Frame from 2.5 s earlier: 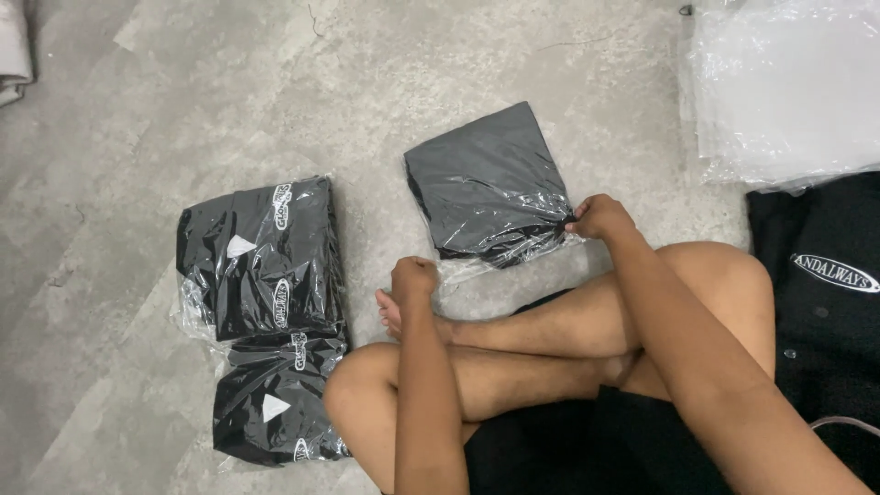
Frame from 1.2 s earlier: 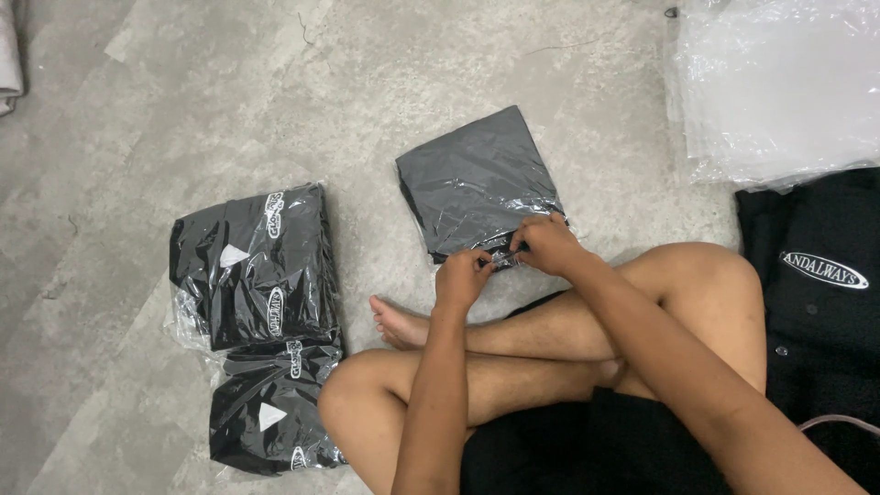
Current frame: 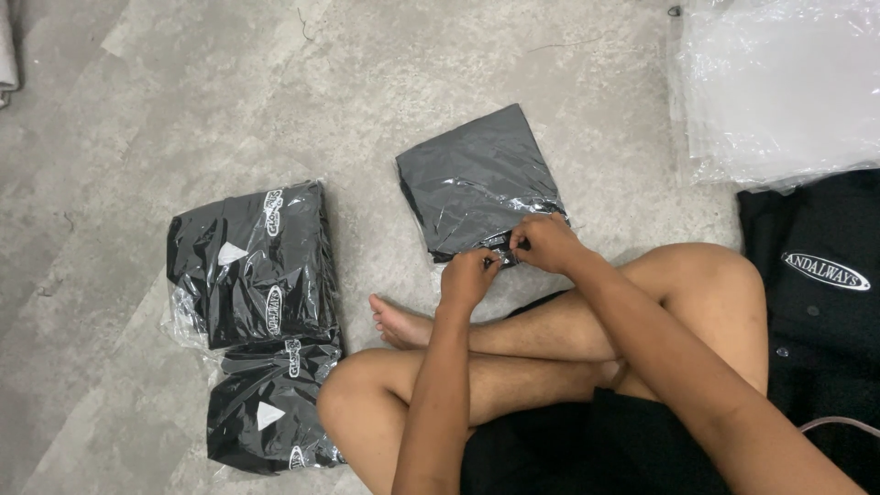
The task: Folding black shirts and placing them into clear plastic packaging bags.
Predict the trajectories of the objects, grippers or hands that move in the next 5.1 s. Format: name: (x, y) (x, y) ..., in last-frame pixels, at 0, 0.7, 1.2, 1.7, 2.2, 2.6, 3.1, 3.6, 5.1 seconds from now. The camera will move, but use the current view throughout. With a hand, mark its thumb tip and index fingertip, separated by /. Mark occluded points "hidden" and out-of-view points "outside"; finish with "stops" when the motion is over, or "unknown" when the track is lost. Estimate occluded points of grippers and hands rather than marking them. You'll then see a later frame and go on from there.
left hand: (495, 268)/(497, 263) (493, 267)/(491, 267) (494, 269)/(490, 269) (496, 268)/(486, 271) (493, 265)/(485, 267) (489, 263)/(483, 265) (485, 265)/(477, 268) (490, 264)/(463, 253) (469, 255)/(415, 239)
right hand: (518, 254)/(518, 252) (517, 253)/(519, 250) (517, 254)/(519, 251) (517, 253)/(519, 251) (519, 252)/(520, 249) (517, 251)/(519, 248) (511, 256)/(516, 253) (511, 259)/(516, 255) (523, 241)/(556, 177)

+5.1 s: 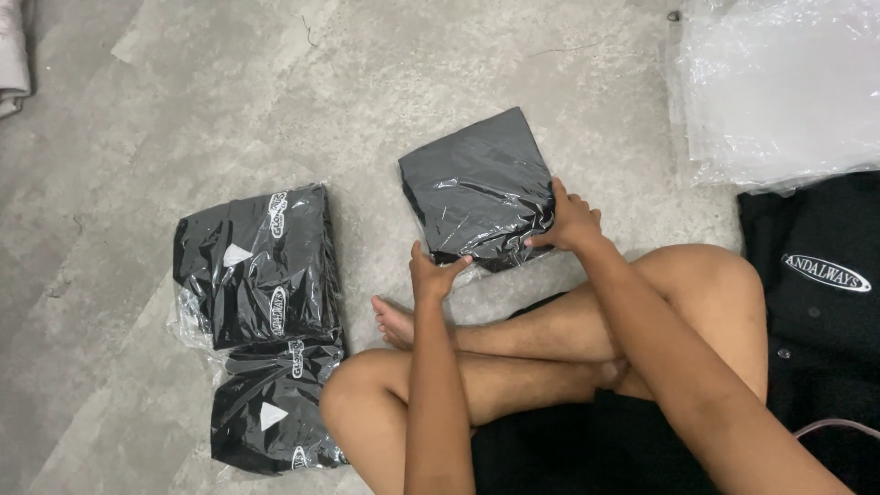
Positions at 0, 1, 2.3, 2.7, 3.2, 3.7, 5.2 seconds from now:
black shirt in clear plastic bag: (480, 191) (484, 196) (477, 189) (481, 186) (478, 185) (482, 196) (500, 243)
left hand: (470, 260)/(417, 243) (480, 270)/(479, 269) (490, 260)/(491, 259) (498, 257)/(493, 258) (390, 242)/(410, 239) (419, 232)/(436, 237) (442, 245)/(425, 253)
right hand: (524, 245)/(556, 183) (516, 255)/(519, 249) (509, 260)/(508, 246) (513, 246)/(508, 242) (517, 219)/(519, 225) (537, 189)/(525, 203) (562, 193)/(554, 197)

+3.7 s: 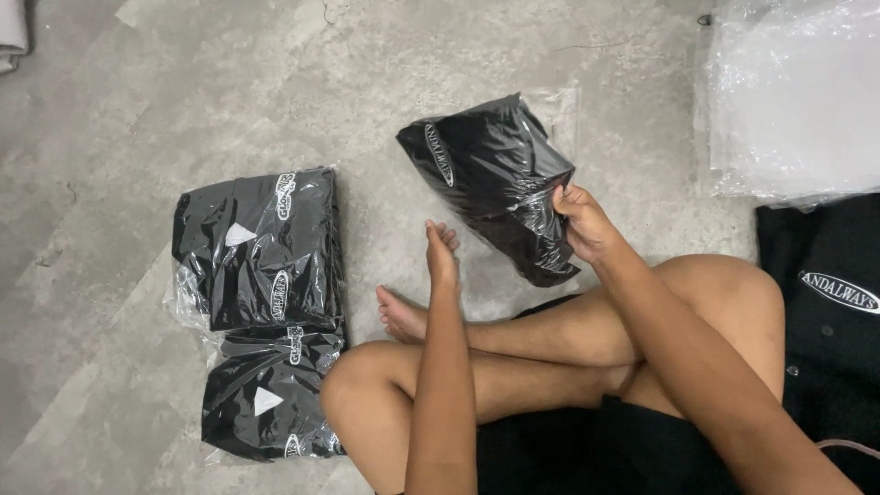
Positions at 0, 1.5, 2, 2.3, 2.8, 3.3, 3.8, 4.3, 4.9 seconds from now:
black shirt in clear plastic bag: (498, 186) (508, 236) (506, 235) (507, 218) (541, 195) (528, 232) (524, 246) stops
left hand: (429, 219)/(444, 225) (450, 234)/(431, 241) (444, 237)/(436, 243) (464, 243)/(458, 252) (488, 241)/(457, 221) (475, 199)/(466, 176) (461, 183)/(449, 204) (459, 189)/(453, 211) (451, 183)/(434, 175)
right hand: (554, 182)/(541, 195) (575, 188)/(566, 193) (579, 175)/(595, 163) (574, 184)/(601, 161) (550, 211)/(575, 182) (524, 188)/(517, 161) (521, 164)/(535, 165) (535, 163)/(544, 176) (521, 167)/(533, 149)

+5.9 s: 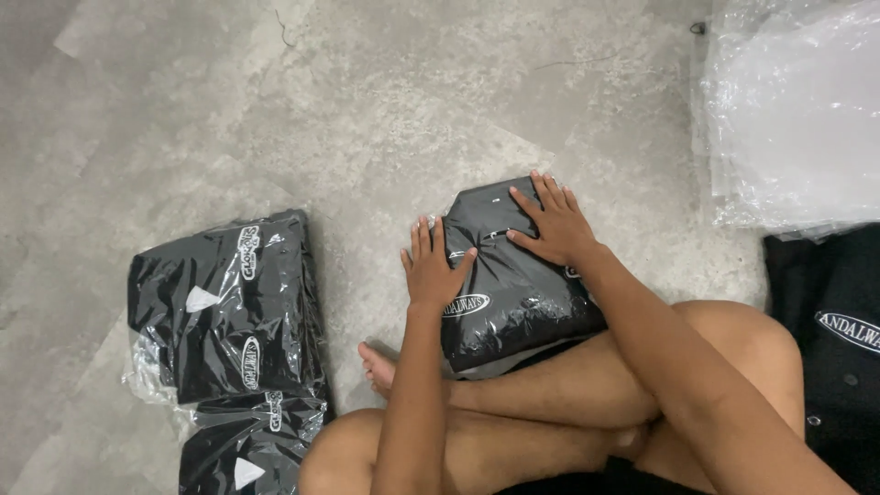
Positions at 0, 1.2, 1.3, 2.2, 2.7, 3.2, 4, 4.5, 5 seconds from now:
black shirt in clear plastic bag: (516, 275) outside outside (233, 463) (200, 492) (258, 445) outside (229, 435) hidden
left hand: (474, 248)/(437, 217) outside outside outside (224, 456)/(168, 459) (193, 391)/(200, 388) outside (330, 466)/(323, 435) outside
right hand: (508, 233)/(514, 188) (235, 359)/(183, 341) (180, 409)/(124, 397) (279, 399)/(240, 376) (306, 403)/(272, 380) (325, 372)/(301, 351) (261, 423)/(225, 404) outside outside

